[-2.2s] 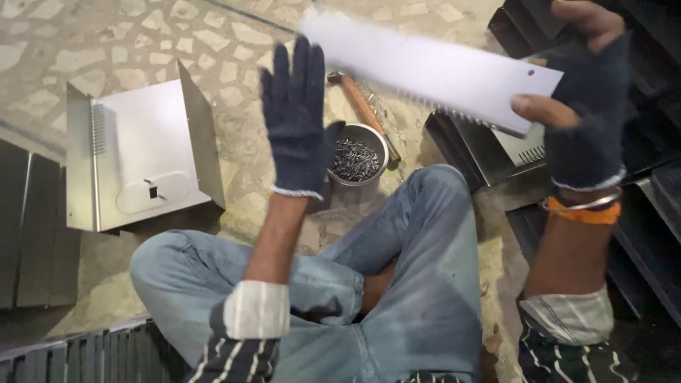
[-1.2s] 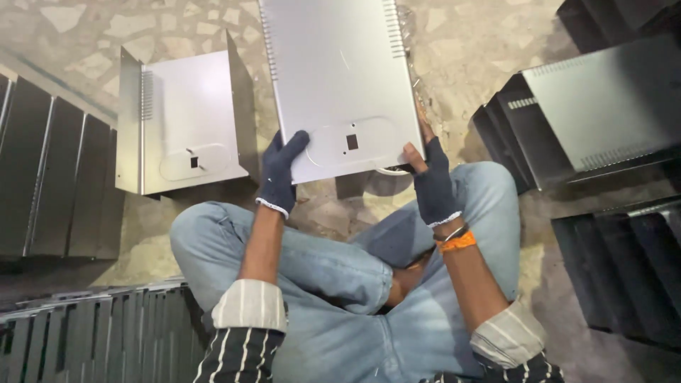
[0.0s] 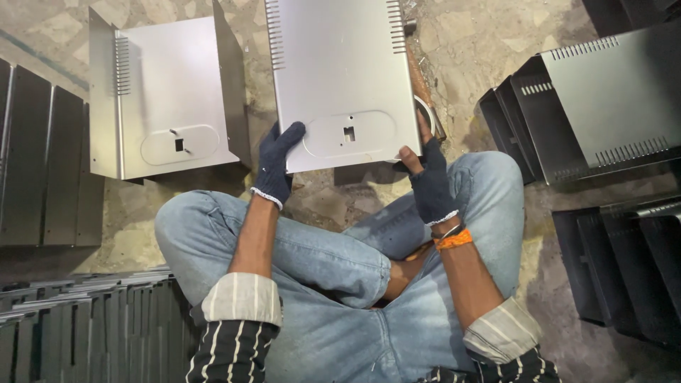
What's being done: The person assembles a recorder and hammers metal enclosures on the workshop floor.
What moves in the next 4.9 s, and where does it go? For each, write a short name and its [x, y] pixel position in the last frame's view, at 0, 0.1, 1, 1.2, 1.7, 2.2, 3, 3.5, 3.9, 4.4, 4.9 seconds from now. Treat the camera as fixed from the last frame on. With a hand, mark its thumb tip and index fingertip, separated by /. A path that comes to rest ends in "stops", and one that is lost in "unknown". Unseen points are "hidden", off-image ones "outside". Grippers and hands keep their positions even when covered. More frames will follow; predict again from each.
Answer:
silver vented metal cover: [340, 69] [342, 68] [337, 67] [339, 67] [339, 67] [340, 73] [343, 79] [341, 80] [343, 79] [340, 79] [333, 84]
wooden-handled hammer: [419, 83] [419, 83] [419, 83] [419, 83] [419, 83] [419, 83] [419, 83] [418, 84] [438, 86] [464, 35] [425, 147]
right hand: [402, 149]/[417, 113] [403, 148]/[418, 112] [405, 140]/[416, 106] [405, 139]/[411, 106] [407, 141]/[415, 109] [407, 139]/[415, 106] [441, 102]/[441, 107] [428, 111]/[435, 106] [443, 119]/[466, 104] [438, 83]/[445, 82] [403, 162]/[422, 155]

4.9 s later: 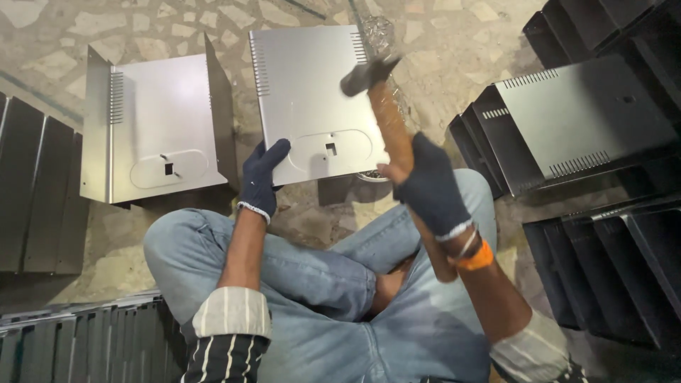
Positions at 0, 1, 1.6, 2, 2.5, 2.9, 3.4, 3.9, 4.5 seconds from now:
wooden-handled hammer: [398, 149] [355, 157] [376, 161] [360, 191] [356, 190] [434, 133] [460, 109] [398, 146] [406, 130]
right hand: [380, 164]/[397, 158] [344, 178]/[367, 164] [364, 187]/[389, 180] [357, 210]/[373, 198] [355, 209]/[375, 197] [390, 155]/[408, 146] [407, 116]/[440, 109] [379, 167]/[401, 170] [391, 135]/[414, 129]

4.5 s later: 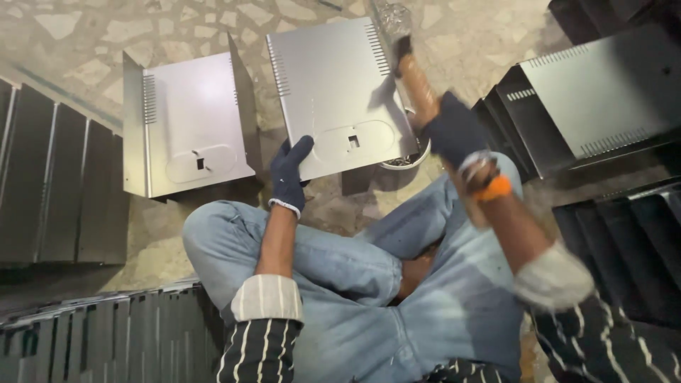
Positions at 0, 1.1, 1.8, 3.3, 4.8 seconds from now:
silver vented metal cover: [338, 98] [343, 78] [196, 63] [149, 100] [125, 85]
wooden-handled hammer: [428, 109] [397, 96] stops
left hand: [307, 138]/[306, 131] [296, 131]/[297, 116] [190, 137]/[180, 122] [138, 149]/[145, 136] [61, 174]/[61, 153]
right hand: [412, 115]/[435, 109] [392, 112]/[396, 95] [261, 98]/[274, 72] [221, 161]/[221, 128] [183, 125]/[181, 107]

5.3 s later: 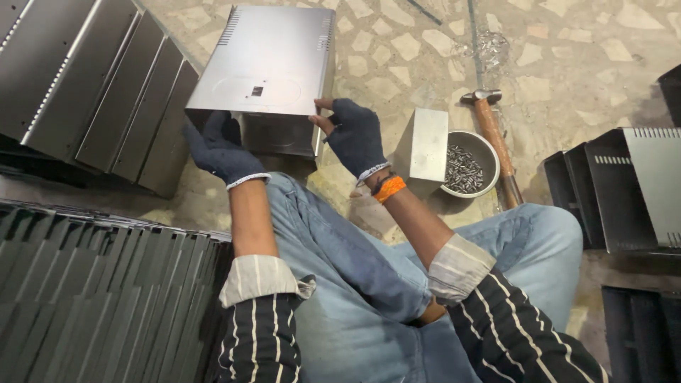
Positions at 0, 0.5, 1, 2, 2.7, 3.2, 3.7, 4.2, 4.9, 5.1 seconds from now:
silver vented metal cover: [268, 64] [271, 83] [276, 80] [267, 88] stops
left hand: [185, 130]/[190, 108] [229, 125]/[234, 117] [227, 120]/[239, 109] [383, 171]/[390, 159] [388, 171]/[391, 159] [390, 170]/[392, 160] [391, 170]/[392, 158] [394, 169]/[395, 157] [393, 168]/[395, 157] [398, 149]/[396, 140]
right hand: [310, 118]/[317, 103] [305, 158]/[312, 128] [307, 152]/[315, 122] [443, 190]/[458, 171] [452, 176]/[457, 174] [431, 182]/[429, 175] [429, 180]/[428, 163] [445, 164]/[437, 154] [442, 161]/[448, 145] [483, 171]/[489, 161]

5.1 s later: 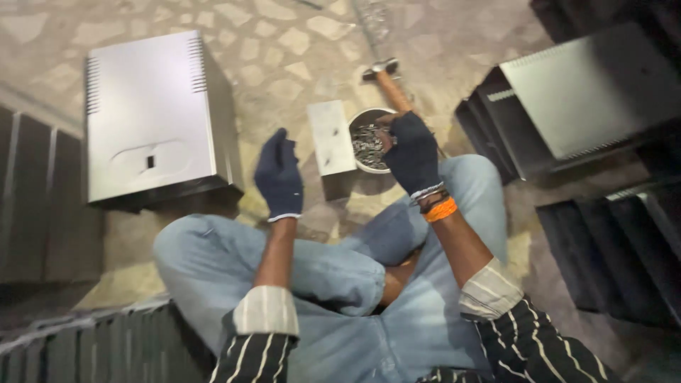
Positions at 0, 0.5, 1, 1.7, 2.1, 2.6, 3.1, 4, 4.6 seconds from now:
silver vented metal cover: [587, 94] [621, 88] [632, 76] [574, 84] [517, 99] [427, 157] [340, 185] [310, 96] [311, 83]
left hand: [293, 142]/[289, 134] [448, 149]/[453, 143] [501, 139]/[495, 130] [502, 126]/[502, 115] [368, 68]/[368, 59] [348, 134]/[319, 113] [278, 139]/[282, 126] [273, 142]/[278, 128] [280, 142]/[275, 121]
right hand: [380, 133]/[381, 123] [544, 113]/[565, 85] [520, 100]/[531, 98] [571, 99]/[587, 78] [578, 62]/[570, 65] [449, 124]/[437, 111] [475, 134]/[449, 161] [389, 138]/[390, 108] [379, 146]/[384, 109]

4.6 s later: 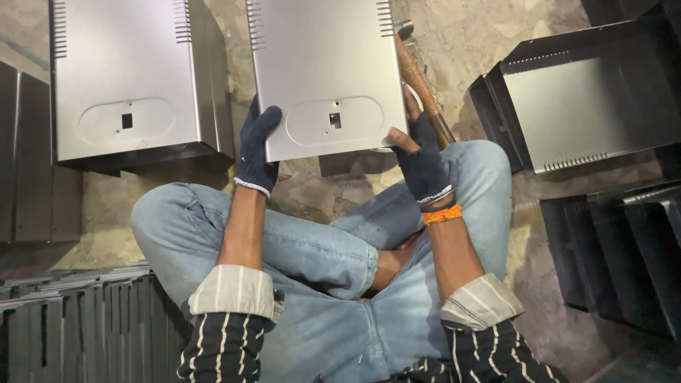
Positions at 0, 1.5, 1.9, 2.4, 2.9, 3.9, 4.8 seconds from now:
left hand: [276, 113]/[272, 87] [278, 112]/[274, 86] [279, 111]/[277, 86] [281, 112]/[279, 86] [281, 112]/[282, 87] [283, 109]/[285, 111] [281, 108]/[287, 98]

